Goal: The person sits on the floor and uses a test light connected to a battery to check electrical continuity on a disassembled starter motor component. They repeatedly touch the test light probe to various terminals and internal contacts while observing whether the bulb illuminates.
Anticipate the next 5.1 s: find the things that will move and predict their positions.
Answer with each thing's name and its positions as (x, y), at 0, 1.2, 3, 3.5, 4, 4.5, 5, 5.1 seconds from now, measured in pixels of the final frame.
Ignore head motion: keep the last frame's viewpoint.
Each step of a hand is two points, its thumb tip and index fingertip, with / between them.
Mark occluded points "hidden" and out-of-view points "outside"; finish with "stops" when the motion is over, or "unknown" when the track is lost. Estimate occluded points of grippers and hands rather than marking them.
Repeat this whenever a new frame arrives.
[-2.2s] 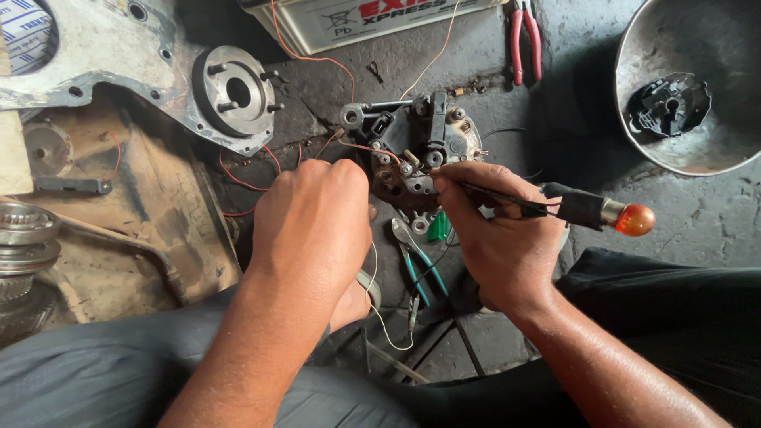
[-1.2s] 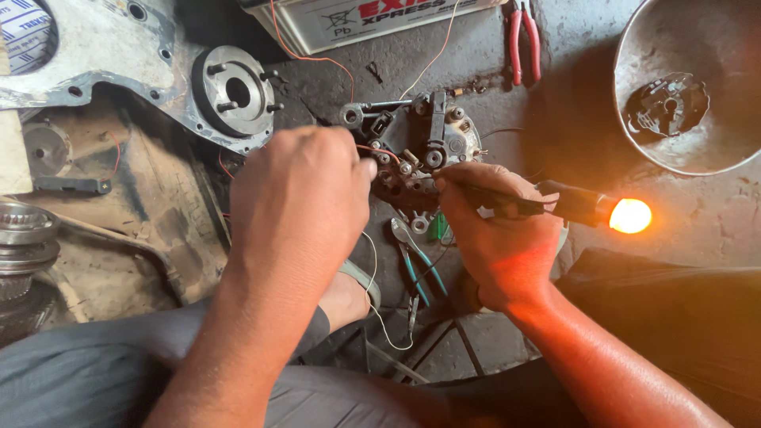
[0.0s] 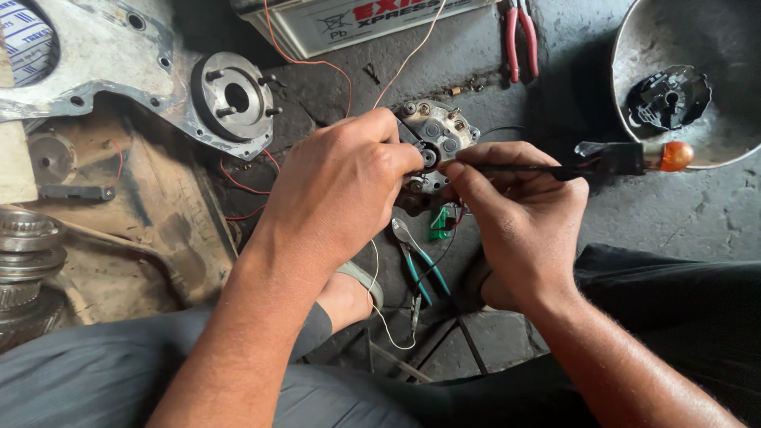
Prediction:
test light with amber bulb: (621, 158) (483, 93) hidden hidden hidden (622, 98) (615, 127) (638, 123)
disassembled motor/alternator unit: (422, 152) (425, 153) hidden hidden hidden (402, 145) (407, 151) (407, 152)
right hand: (456, 168)/(459, 158) (447, 183)/(445, 181) unknown

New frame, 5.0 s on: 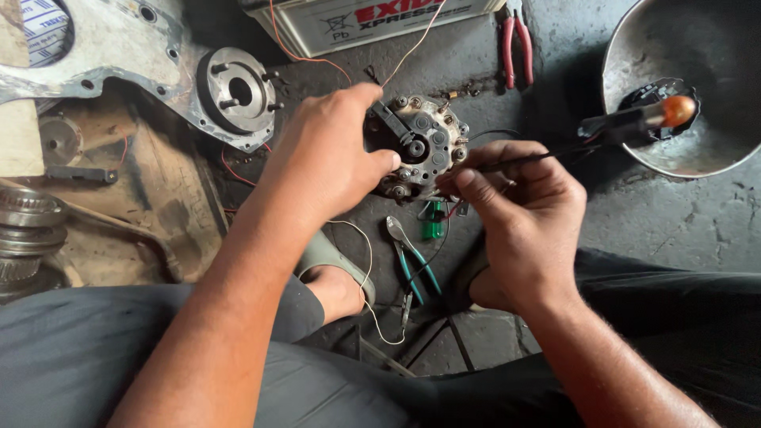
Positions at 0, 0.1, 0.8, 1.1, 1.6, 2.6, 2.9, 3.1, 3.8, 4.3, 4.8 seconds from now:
test light with amber bulb: (624, 126) (648, 122) (693, 100) (673, 98) (569, 156) (565, 150) (571, 146) (566, 149) (572, 144) (562, 150) (567, 144)
left hand: (388, 159)/(371, 99) (385, 146)/(360, 123) (396, 265)/(407, 176) (398, 256)/(414, 177) (411, 269)/(417, 179) (408, 288)/(416, 290) (410, 277)/(417, 277) (410, 279)/(417, 282) (409, 279)/(416, 281) (415, 276)/(421, 273) (412, 278)/(417, 266)
right hand: (464, 175)/(475, 157) (479, 161)/(492, 145) (514, 131)/(528, 120) (498, 142)/(508, 130) (448, 166)/(444, 162) (449, 166)/(442, 159) (450, 164)/(445, 161) (451, 165)/(444, 163) (452, 164)/(448, 162) (452, 170)/(444, 162) (449, 165)/(442, 163)

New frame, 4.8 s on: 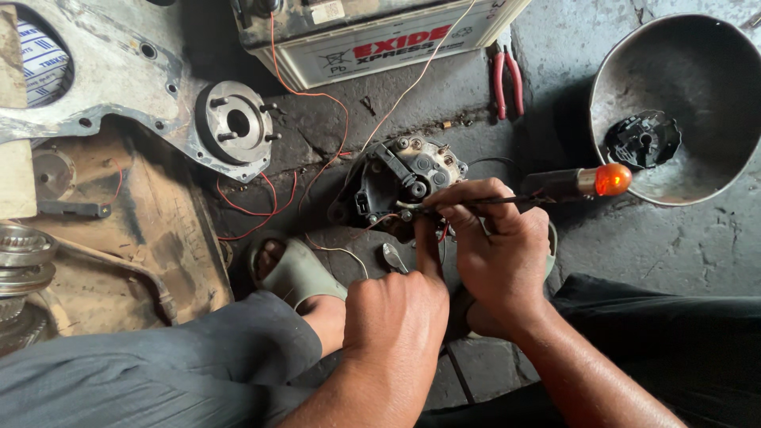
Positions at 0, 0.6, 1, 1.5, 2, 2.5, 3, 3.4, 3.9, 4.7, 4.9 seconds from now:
test light with amber bulb: (559, 187) (575, 165) (565, 193) (532, 206) (545, 204) (522, 213) (514, 194) (517, 189) (532, 195) (510, 197) (513, 197)
left hand: (409, 310)/(414, 298) (413, 304)/(415, 227) (412, 305)/(416, 245) (407, 315)/(415, 317) (410, 310)/(413, 315) (407, 308)/(412, 312) (401, 308)/(408, 313) (399, 309)/(406, 312) (401, 311)/(408, 315) (403, 331)/(407, 322) (406, 324)/(407, 305)
right hand: (446, 202)/(439, 201) (451, 200)/(445, 200) (457, 198)/(454, 197) (452, 200)/(444, 197) (447, 208)/(440, 202) (441, 204)/(436, 201) (441, 204)/(435, 201) (442, 202)/(435, 196) (447, 203)/(439, 197) (440, 202)/(434, 202) (440, 202)/(434, 202)

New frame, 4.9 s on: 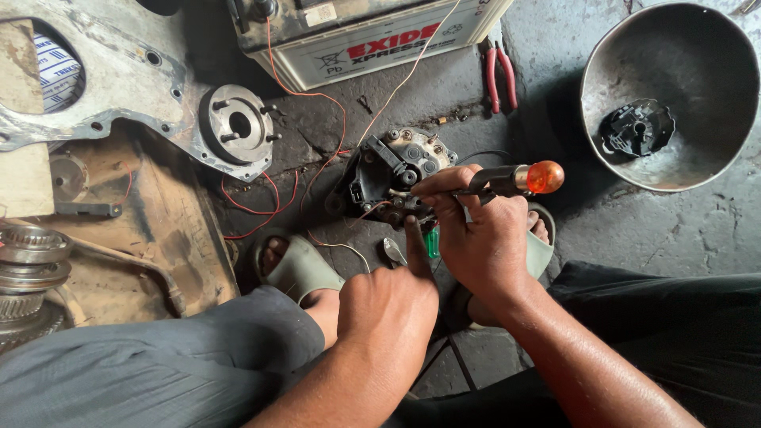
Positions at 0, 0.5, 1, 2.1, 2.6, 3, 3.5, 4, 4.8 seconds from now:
test light with amber bulb: (499, 182) (506, 180) (492, 187) (486, 178) (490, 183) (521, 151) (518, 156) (524, 153) (518, 152)
left hand: (405, 312)/(406, 294) (401, 318)/(406, 316) (403, 317)/(407, 311) (404, 310)/(403, 279) (403, 314)/(405, 290) (404, 312)/(407, 311) (405, 316)/(408, 308) (405, 312)/(407, 305) (401, 290)/(399, 208)

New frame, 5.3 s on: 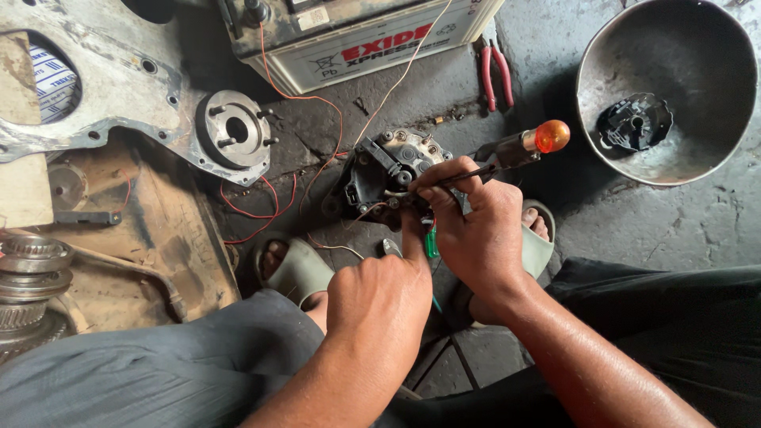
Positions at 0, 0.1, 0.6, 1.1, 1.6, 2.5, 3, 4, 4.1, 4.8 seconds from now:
test light with amber bulb: (511, 150) (511, 150) (504, 156) (499, 162) (504, 162) (507, 161) (506, 160) (581, 154) (582, 157) (552, 195)
left hand: (403, 288)/(397, 201) (404, 281)/(397, 196) (395, 299)/(404, 295) (396, 293)/(403, 293) (397, 292)/(405, 291) (392, 295)/(401, 290) (393, 291)/(401, 290) (414, 257)/(397, 244) (407, 229)/(384, 220) (402, 214)/(383, 210)
right hand: (426, 187)/(425, 183) (425, 186)/(426, 182) (428, 187)/(424, 183) (426, 189)/(421, 183) (427, 189)/(422, 184) (426, 190)/(422, 184) (425, 187)/(422, 184) (452, 173)/(455, 166) (453, 177)/(457, 171) (442, 197)/(437, 189)

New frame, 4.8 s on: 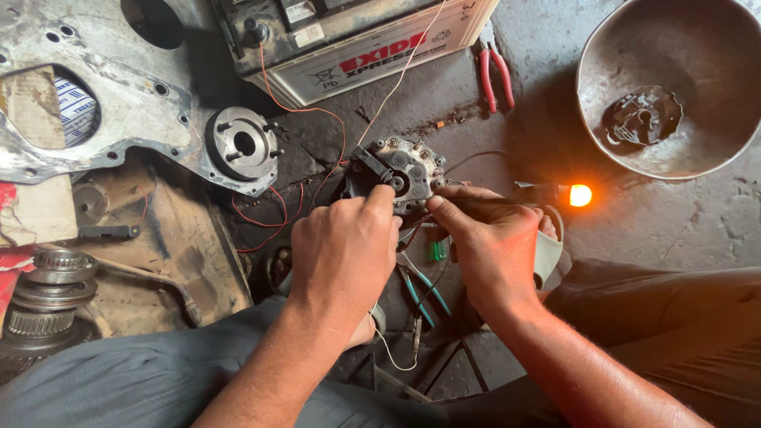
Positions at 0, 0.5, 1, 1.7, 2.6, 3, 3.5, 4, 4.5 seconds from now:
test light with amber bulb: (545, 194) (544, 191) (537, 188) (565, 171) (575, 169) (574, 169) (570, 170) (571, 172) (642, 94)
left hand: (399, 219)/(380, 215) (393, 217)/(387, 214) (392, 214)/(389, 209) (392, 193)/(387, 187) (352, 189)/(348, 179) (375, 196)/(370, 186) (374, 195)/(369, 185) (376, 195)/(373, 189) (368, 195)/(370, 185)
right hand: (436, 200)/(433, 193) (434, 201)/(430, 193) (431, 201)/(426, 195) (444, 181)/(442, 178) (448, 178)/(450, 175) (447, 179)/(447, 175) (445, 179)/(447, 177) (446, 180)/(447, 177) (510, 107)/(504, 105)

